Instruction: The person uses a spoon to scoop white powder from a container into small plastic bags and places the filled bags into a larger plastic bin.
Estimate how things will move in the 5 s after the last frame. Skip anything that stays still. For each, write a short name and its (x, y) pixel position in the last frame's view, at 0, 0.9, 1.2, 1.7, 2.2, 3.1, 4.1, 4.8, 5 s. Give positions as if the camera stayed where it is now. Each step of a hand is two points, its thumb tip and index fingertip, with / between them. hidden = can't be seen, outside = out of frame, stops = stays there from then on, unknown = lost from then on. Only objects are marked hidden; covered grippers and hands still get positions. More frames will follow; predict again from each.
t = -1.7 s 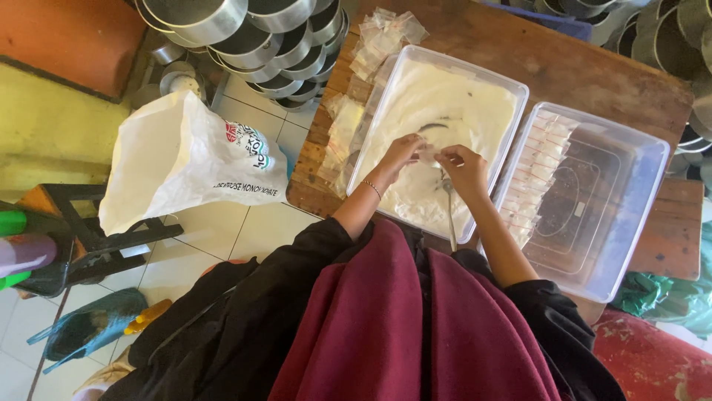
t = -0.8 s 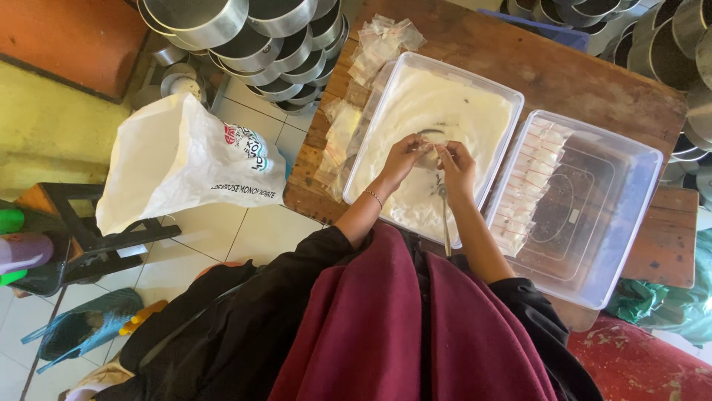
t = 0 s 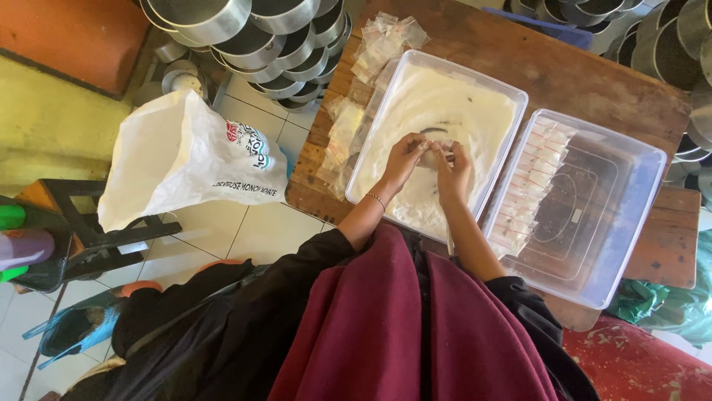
small plastic bag filled with white powder: (432, 154) (426, 155) (428, 156) (428, 159) (429, 153) (466, 171) (503, 244) (493, 252) (493, 252)
left hand: (426, 143)/(428, 141) (417, 142)/(419, 140) (422, 147)/(423, 145) (422, 149)/(422, 148) (421, 150)/(423, 148) (461, 157)/(461, 156) (499, 225)/(500, 226) (484, 198)/(490, 194) (436, 167)/(441, 162)
right hand: (434, 147)/(435, 145) (442, 144)/(439, 142) (442, 145)/(440, 146) (436, 147)/(435, 147) (433, 149)/(431, 149) (481, 162)/(472, 160) (510, 240)/(515, 241) (520, 209)/(524, 200) (471, 180)/(473, 171)

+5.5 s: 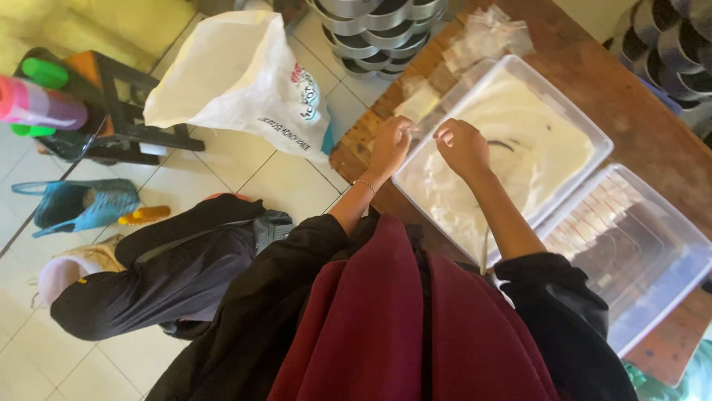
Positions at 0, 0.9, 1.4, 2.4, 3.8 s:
small empty clear plastic bag: hidden (414, 110) (429, 102) (436, 103) (478, 195)
left hand: (407, 130)/(414, 127) (398, 117)/(403, 107) (420, 106)/(423, 97) (433, 107)/(431, 99) (478, 190)/(478, 190)
right hand: (440, 142)/(438, 137) (434, 107)/(429, 86) (446, 101)/(447, 74) (448, 104)/(456, 99) (483, 199)/(486, 197)

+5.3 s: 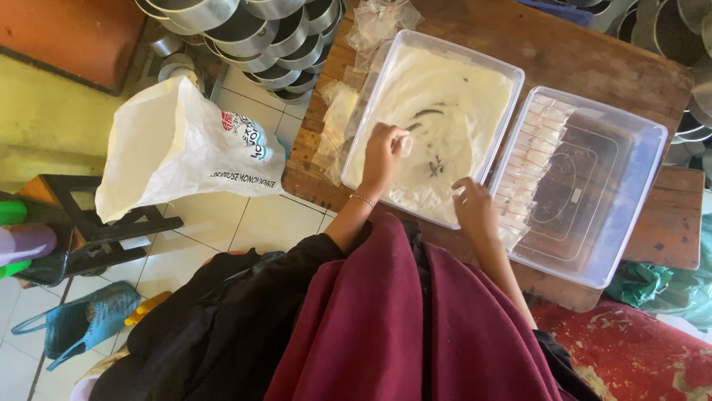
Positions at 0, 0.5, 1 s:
small empty clear plastic bag: (402, 145) (386, 140) (379, 142)
metal spoon: (454, 195) (460, 173) (453, 162)
left hand: (403, 140)/(405, 133) (385, 133)/(387, 128) (383, 139)/(383, 135)
right hand: (456, 198)/(458, 189) (466, 177)/(464, 166) (473, 165)/(467, 163)

